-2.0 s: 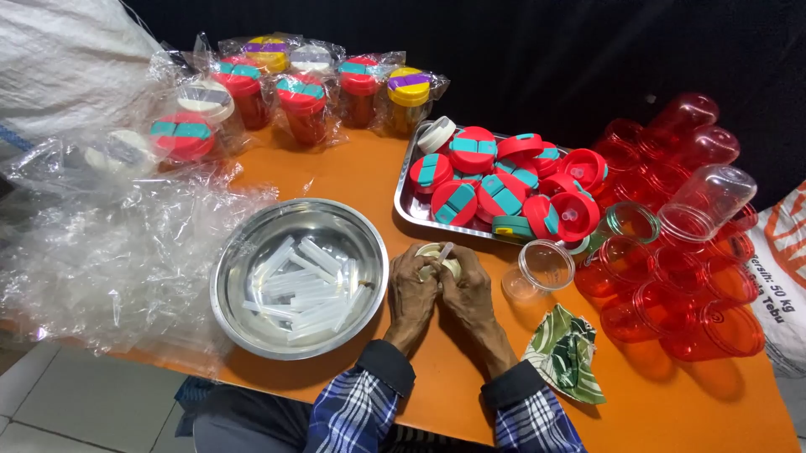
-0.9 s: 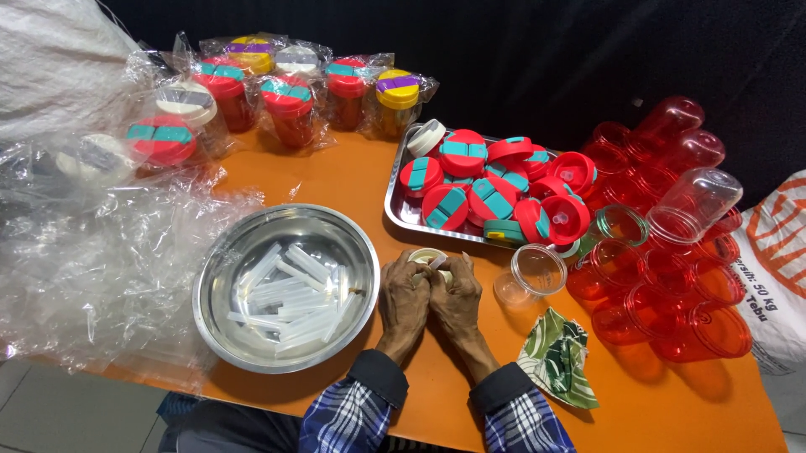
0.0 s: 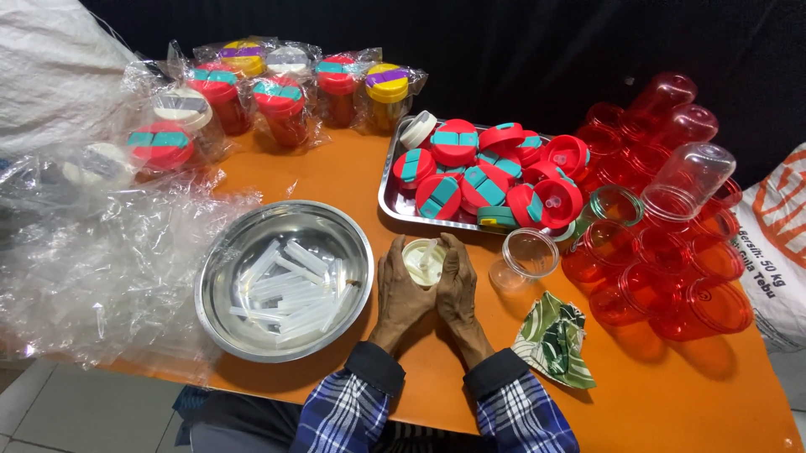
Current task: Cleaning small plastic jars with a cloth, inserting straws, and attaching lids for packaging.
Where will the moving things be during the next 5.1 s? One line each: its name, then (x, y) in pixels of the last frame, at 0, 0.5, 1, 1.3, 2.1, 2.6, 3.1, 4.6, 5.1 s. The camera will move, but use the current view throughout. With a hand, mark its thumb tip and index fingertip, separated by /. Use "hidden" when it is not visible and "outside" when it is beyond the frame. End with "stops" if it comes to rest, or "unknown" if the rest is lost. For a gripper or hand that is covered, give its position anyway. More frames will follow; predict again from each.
white lid with grey flaps and straw: (424, 262) (423, 266) (433, 278) (428, 296) (415, 332) (426, 343) (407, 339) (426, 340) (435, 348)
green leaf-patterned cloth: (553, 340) (553, 340) (542, 337) (494, 346) (435, 325) (477, 318) (497, 319) (516, 313) (457, 322)
left hand: (439, 284)/(405, 235) (447, 287)/(406, 244) (445, 294)/(414, 251) (414, 298)/(420, 277) (444, 366)/(398, 302) (413, 351)/(412, 311) (370, 325)/(407, 310) (394, 313)/(422, 320) (412, 325)/(435, 312)
right hand: (456, 252)/(442, 235) (464, 284)/(468, 261) (517, 365)/(541, 321) (497, 372)/(492, 356) (459, 347)/(434, 329) (501, 333)/(483, 311) (509, 330)/(509, 311) (522, 328)/(517, 306) (471, 335)/(449, 323)

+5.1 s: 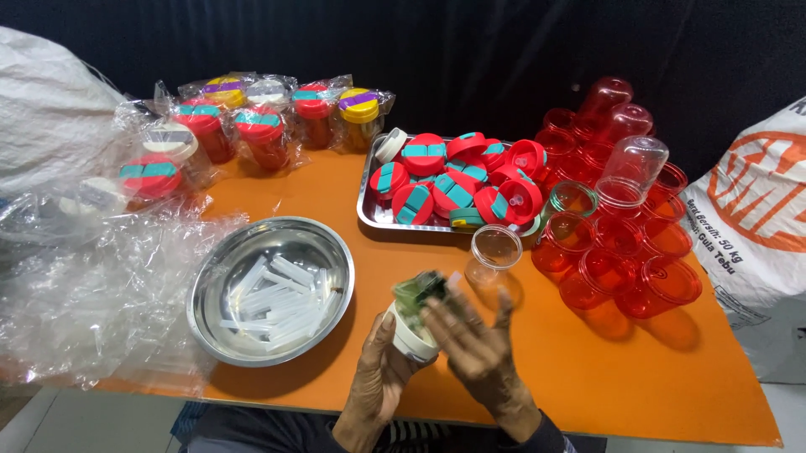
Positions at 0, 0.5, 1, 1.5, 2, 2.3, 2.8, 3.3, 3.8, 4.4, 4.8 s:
white lid with grey flaps and straw: (413, 335) (412, 333) (422, 332) (418, 351) (419, 327) (411, 318) (400, 312) (377, 300) (398, 229) (426, 243) (428, 246)
green leaf-patterned cloth: (421, 298) (423, 297) (447, 290) (432, 321) (444, 302) (460, 326) (498, 330) stops
clear plastic jar: (492, 254) (492, 254) (492, 254) (492, 254) (492, 254) (492, 254) (492, 254) (487, 253) (424, 264) (427, 267) (429, 271)
left hand: (390, 315)/(412, 303) (399, 322)/(409, 305) (405, 328)/(412, 314) (395, 309)/(440, 329) (390, 310)/(412, 306) (390, 310)/(400, 304) (382, 308)/(389, 300) (368, 302)/(367, 278) (426, 253)/(387, 195) (443, 267)/(426, 216) (443, 270)/(427, 218)
right hand: (446, 320)/(424, 310) (440, 320)/(422, 311) (459, 295)/(448, 283) (449, 313)/(433, 298) (465, 321)/(450, 321) (478, 325)/(460, 323) (505, 309)/(535, 283) (466, 268)/(512, 224) (401, 285)/(449, 230) (402, 285)/(447, 239) (406, 286)/(449, 240)

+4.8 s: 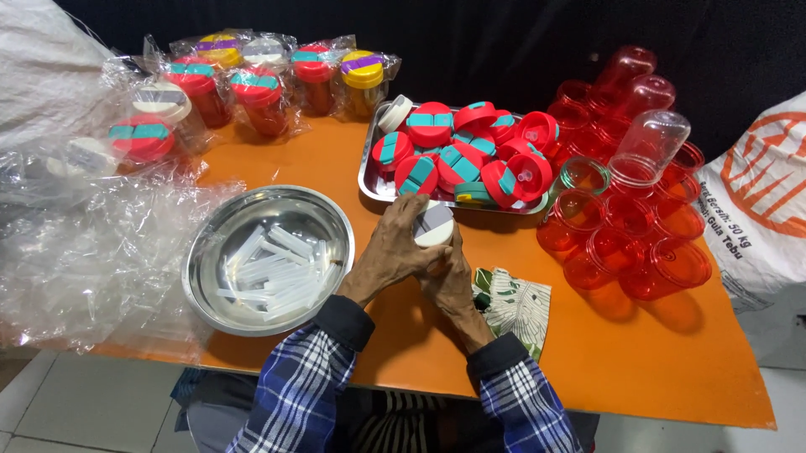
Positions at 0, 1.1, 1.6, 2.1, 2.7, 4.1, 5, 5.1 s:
white lid with grey flaps and straw: (432, 225) (416, 231) stops
clear plastic jar: (432, 250) (417, 255) stops
left hand: (446, 251)/(432, 196) (445, 257)/(410, 218) stops
right hand: (407, 265)/(454, 220) (434, 257)/(395, 202) (415, 251)/(412, 199) (427, 281)/(399, 200) (404, 233)/(453, 228) (426, 253)/(407, 208) (422, 259)/(413, 204) (421, 261)/(413, 204)

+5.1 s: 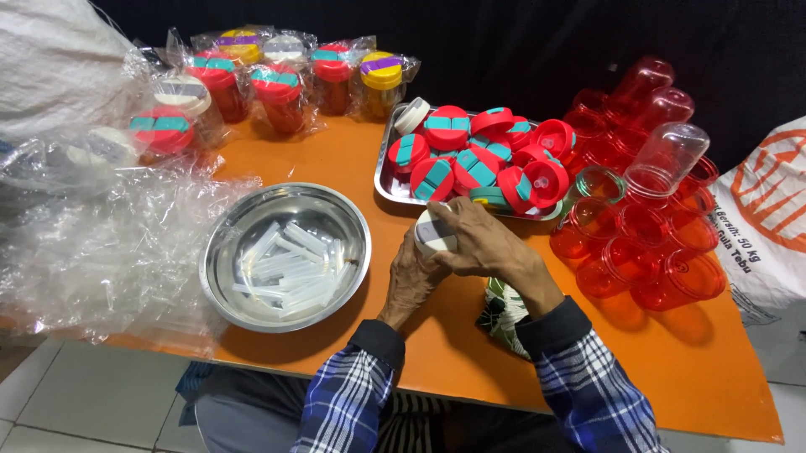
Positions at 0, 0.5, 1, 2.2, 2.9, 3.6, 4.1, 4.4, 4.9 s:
white lid with grey flaps and straw: (437, 232) (448, 234) (486, 227) stops
clear plastic jar: (431, 255) (446, 257) (484, 250) (472, 250) stops
clear plastic bag: hidden hidden hidden hidden (116, 222) (166, 222) (241, 216) (329, 193) (372, 244)
left hand: (453, 260)/(422, 223) (450, 267)/(420, 220) (463, 285)/(452, 236) (167, 276)/(77, 259) (87, 230)/(54, 212) (96, 209)/(107, 190) (63, 173)/(28, 137) (213, 199)/(222, 184) (293, 194)/(284, 181)
right hand: (436, 262)/(429, 205) (415, 261)/(475, 221) (452, 248)/(506, 235) (97, 227)/(183, 151) (153, 210)/(176, 173) (199, 230)/(220, 196) (318, 245)/(333, 205) (366, 254)/(392, 222) (424, 278)/(409, 268)

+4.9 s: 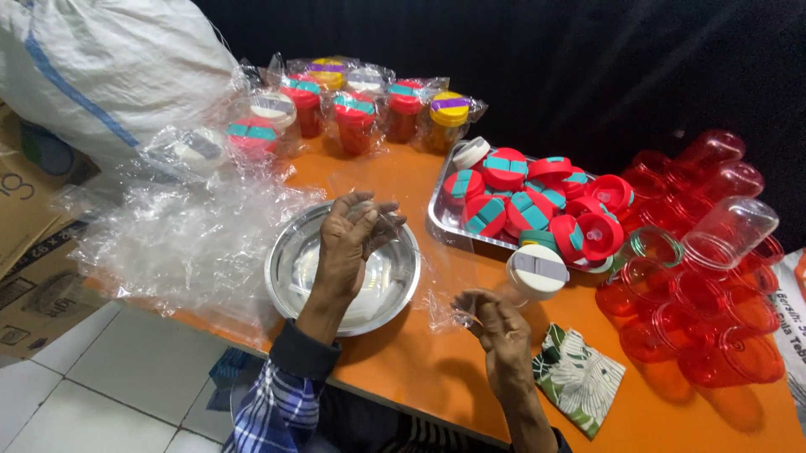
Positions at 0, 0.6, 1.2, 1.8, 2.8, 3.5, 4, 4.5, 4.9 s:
clear plastic bag: (440, 267) (451, 273) (457, 275) (462, 267) (470, 333) (480, 334) (474, 355) (469, 323) (445, 291)
left hand: (376, 210)/(369, 197) (424, 235)/(428, 235) (432, 299)/(427, 303) (404, 287)/(412, 293) (400, 302)/(426, 296) (428, 355)/(429, 336) (400, 367)/(402, 344) (389, 327)/(384, 308) (398, 314)/(390, 300)
right hand: (485, 307)/(468, 296) (459, 290)/(474, 296) (493, 294)/(506, 308) (494, 322)/(487, 299) (552, 297)/(548, 293) (567, 270)/(559, 272) (559, 288)/(569, 216) (551, 260)/(622, 215) (472, 344)/(457, 356)

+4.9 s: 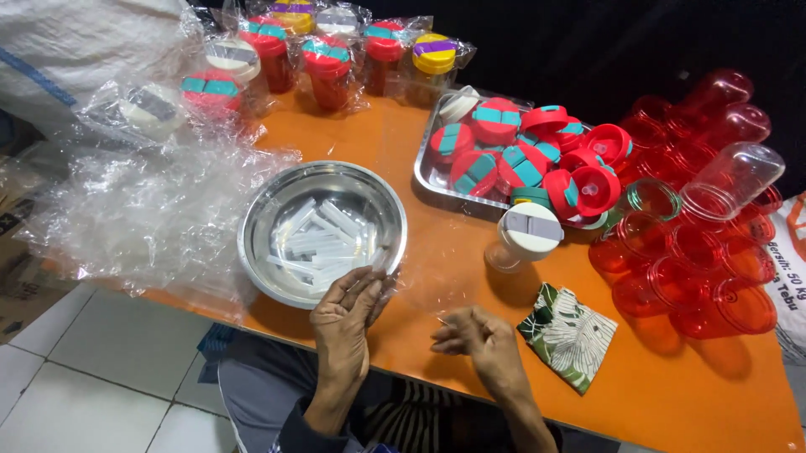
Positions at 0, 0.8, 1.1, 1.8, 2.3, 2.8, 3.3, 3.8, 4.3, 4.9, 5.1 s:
white lid with grey flaps and straw: (530, 229) (530, 229) (530, 229) (530, 229) (522, 229) (642, 229) (568, 240) (560, 225) (541, 232) (545, 216) (518, 222)
clear plastic jar: (511, 250) (511, 250) (511, 250) (511, 250) (508, 252) (568, 247) (533, 279) (516, 256) (503, 261) (500, 252) (482, 252)
clear plastic bag: (428, 258) (437, 291) (423, 300) (441, 331) (449, 336) (455, 343) (468, 322) (484, 296) (490, 292) (480, 277) (481, 284)
left hand: (378, 285)/(370, 270) (364, 335)/(371, 312) (352, 323)/(337, 284) (438, 311)/(445, 303) (444, 319)/(444, 316) (460, 310)/(453, 312) (519, 320)/(500, 294) (526, 283)/(453, 189) (533, 282)/(467, 201) (498, 304)/(461, 207) (513, 285)/(477, 206)
right hand: (457, 312)/(443, 324) (502, 294)/(494, 281) (489, 316)/(488, 290) (515, 281)/(556, 248) (511, 258)/(517, 201) (608, 252)/(631, 187) (531, 268)/(561, 199) (522, 255)/(549, 183) (496, 272)/(525, 191) (509, 247)/(531, 176) (477, 262)/(505, 185)

